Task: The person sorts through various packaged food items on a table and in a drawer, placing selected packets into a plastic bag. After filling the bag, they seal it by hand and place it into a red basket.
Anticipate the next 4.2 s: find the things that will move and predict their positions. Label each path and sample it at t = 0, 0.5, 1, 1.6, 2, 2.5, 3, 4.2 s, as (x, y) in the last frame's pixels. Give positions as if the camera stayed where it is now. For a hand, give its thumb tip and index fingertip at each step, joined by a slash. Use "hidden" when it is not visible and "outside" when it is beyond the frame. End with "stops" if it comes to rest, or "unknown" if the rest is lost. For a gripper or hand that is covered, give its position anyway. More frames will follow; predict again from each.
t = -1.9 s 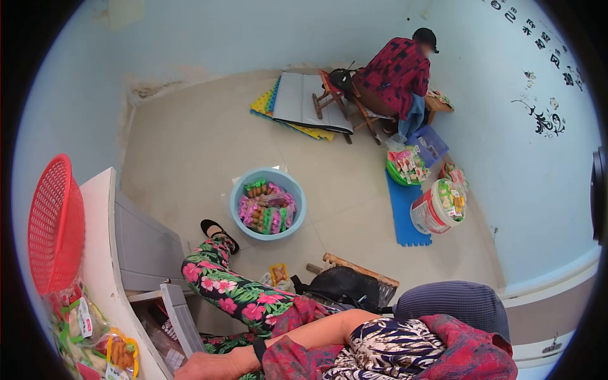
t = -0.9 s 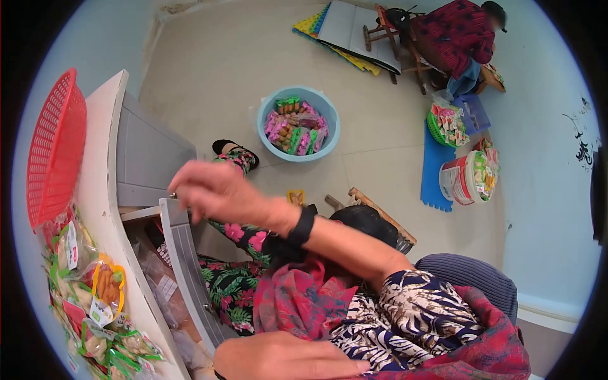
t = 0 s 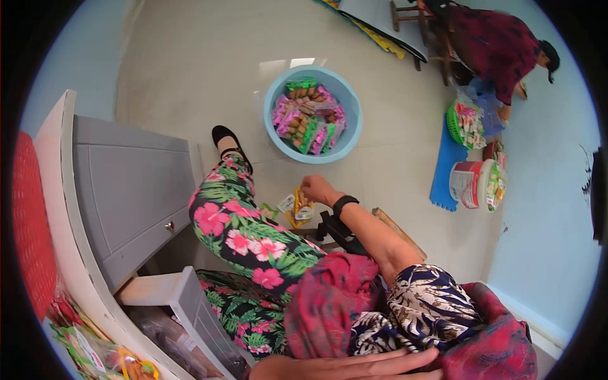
red patterned scarf: (331, 302) (371, 293) (349, 250) (329, 210) (322, 209) (309, 252) (342, 322) (339, 362)
yellow-edged snack packet: (299, 205) (294, 204) (299, 202) (304, 200) (308, 191) (316, 176) (329, 150) hidden
left hand: outside (229, 376)/outside unknown

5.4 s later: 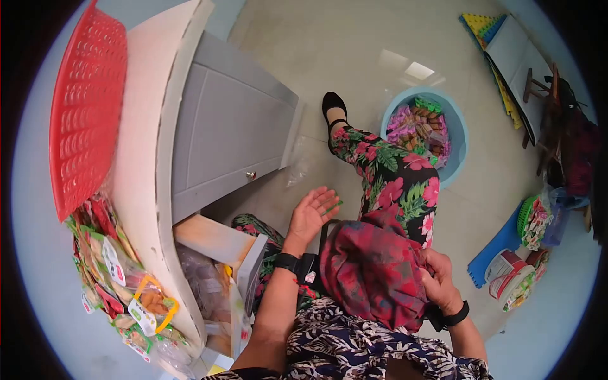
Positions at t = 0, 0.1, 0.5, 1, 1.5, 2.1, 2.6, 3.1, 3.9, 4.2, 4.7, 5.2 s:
red patterned scarf: (373, 271) (373, 269) (372, 261) (368, 239) (370, 234) (368, 231) (362, 228) (367, 231) (371, 226) (372, 225) (371, 240) (368, 237)
green-edged snack packet: (328, 199) (328, 199) (328, 199) (328, 199) (328, 199) (318, 208) (312, 204) hidden hidden hidden (311, 156) (309, 161)
left hand: (313, 193)/(324, 191) (314, 196)/(325, 195) (332, 213)/(329, 206) (335, 210)/(334, 203) (333, 206)/(334, 199) (319, 207)/(294, 204) (323, 203)/(312, 201) (362, 198)/(366, 193) unknown
right hand: (416, 273)/(416, 265) (416, 272)/(418, 265) (414, 274)/(416, 269) (412, 261)/(414, 260) (409, 251)/(412, 252) (407, 244)/(410, 246) (407, 239)/(409, 243) (410, 246)/(411, 252) (415, 240)/(415, 250) (416, 236)/(417, 248) (415, 251)/(417, 258) (415, 251)/(419, 259)

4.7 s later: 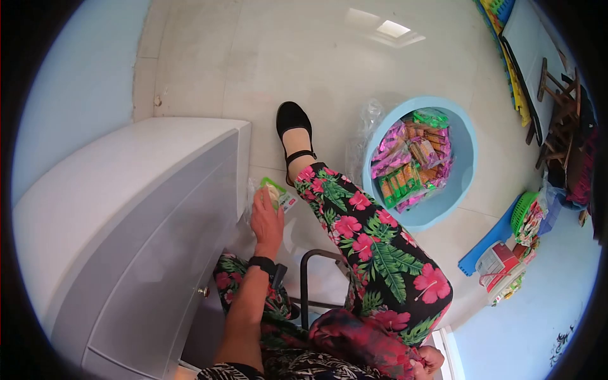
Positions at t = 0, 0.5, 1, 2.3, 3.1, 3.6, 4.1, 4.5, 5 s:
red patterned scarf: (361, 342) (357, 336) (365, 349) outside outside outside outside outside hidden
green-edged snack packet: (275, 195) (274, 193) (286, 207) outside outside stops
clear zip bag: (251, 204) (249, 214) (271, 238) outside outside stops
left hand: (282, 213)/(265, 187) (279, 203)/(258, 186) (291, 208)/(278, 211) unknown
right hand: (405, 359)/(407, 362) (406, 358)/(408, 364) (405, 354)/(407, 355) outside outside unknown

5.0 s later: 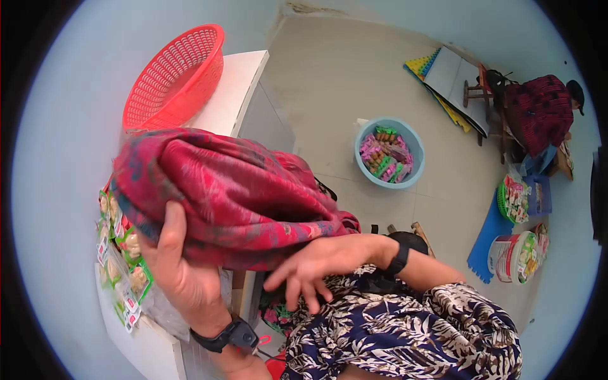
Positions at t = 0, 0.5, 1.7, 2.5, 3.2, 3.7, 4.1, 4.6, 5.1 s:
red patterned scarf: (233, 199) (343, 144) (409, 350) (411, 279) stops
gray-fronted wooden drawer: (245, 294) (245, 294) (245, 294) (245, 294) (245, 294) (245, 294) (265, 264) (264, 264) (288, 280)
clear plastic bag: (167, 310) (167, 310) (167, 310) (167, 310) (157, 307) stops
left hand: (170, 214)/(150, 174) (293, 300)/(276, 254) (309, 333)/(308, 327) (222, 359)/(204, 345) (197, 304)/(173, 296) (182, 295)/(167, 283) (185, 307)/(172, 297) (256, 306)/(230, 290) (285, 324)/(269, 302)
right hand: (298, 268)/(273, 283) (366, 154)/(320, 113) (221, 334)/(210, 336) (206, 287)/(197, 287) (180, 275)/(166, 273) (179, 274)/(162, 279) (249, 286)/(230, 280) (254, 275)/(248, 272) (293, 284)/(277, 282)

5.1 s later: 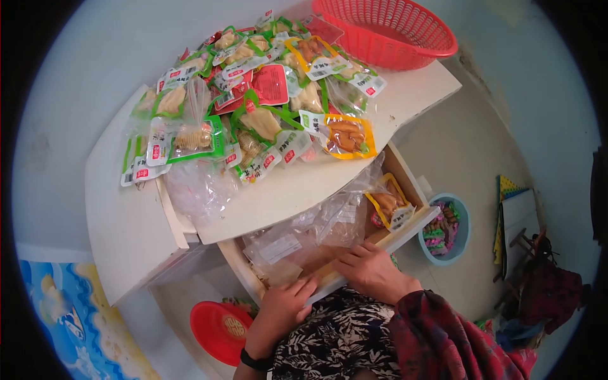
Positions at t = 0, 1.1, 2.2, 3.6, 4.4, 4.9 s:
green-edged snack packet: (170, 104) (170, 104) (170, 104) (170, 100) (179, 66) (179, 66)
clear zip bag: (197, 100) (197, 100) (197, 100) (191, 105) (195, 76) (195, 76)
crumpled clear plastic bags with labels: (309, 233) (295, 236) (310, 233) stops
red snack packet: (269, 85) (269, 85) (269, 85) (269, 85) (262, 78) (248, 124)
yellow-edged snack packet: (347, 136) (347, 136) (347, 136) hidden hidden (288, 87)
bright green snack packet: (195, 139) (195, 139) (195, 139) (197, 135) (183, 117) (198, 120)
pile of assorted snack packets: (257, 63) (257, 63) (257, 63) (242, 66) (246, 59) (243, 65)
left hand: (309, 307)/(317, 277) (303, 287)/(303, 252) (281, 264)/(278, 236) (181, 195)/(191, 163) (168, 184)/(170, 142) (132, 192)/(126, 145)
right hand: (352, 278)/(341, 265) (331, 235)/(322, 208) (353, 255)/(335, 244) (322, 126)/(277, 98) (297, 99)/(282, 83) (296, 130)/(274, 112)

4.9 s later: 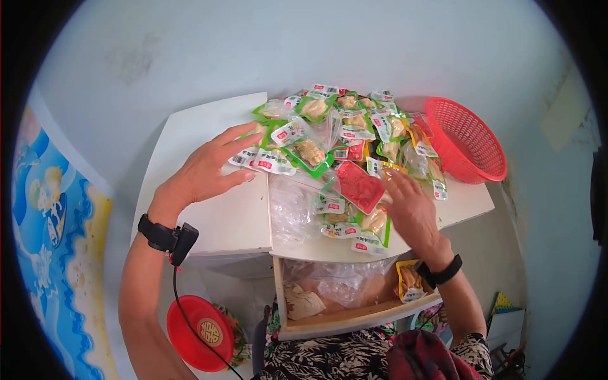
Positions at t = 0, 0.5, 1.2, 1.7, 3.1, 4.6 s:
clear plastic bag: (295, 204) (295, 204) (295, 204) (295, 204) (295, 204) (360, 163)
red snack packet: (359, 185) (360, 187) (362, 189) (373, 192) (336, 166) (228, 160)
green-edged chicken feet packet: (373, 223) (373, 223) (373, 223) (373, 223) (347, 230) (240, 180)
small green snack packet: (337, 217) (337, 217) (337, 217) (337, 217) (257, 175) (188, 157)
left hand: (246, 181)/(264, 141) (279, 179)/(289, 164) (295, 233)/(306, 193) (346, 258)/(356, 218) (235, 208)/(232, 191) (332, 235)/(325, 213)
right hand: (387, 205)/(379, 186) (328, 189)/(322, 173) (372, 206)/(364, 193) (395, 247)/(411, 219) (353, 183)/(355, 160) (411, 169)/(404, 166)

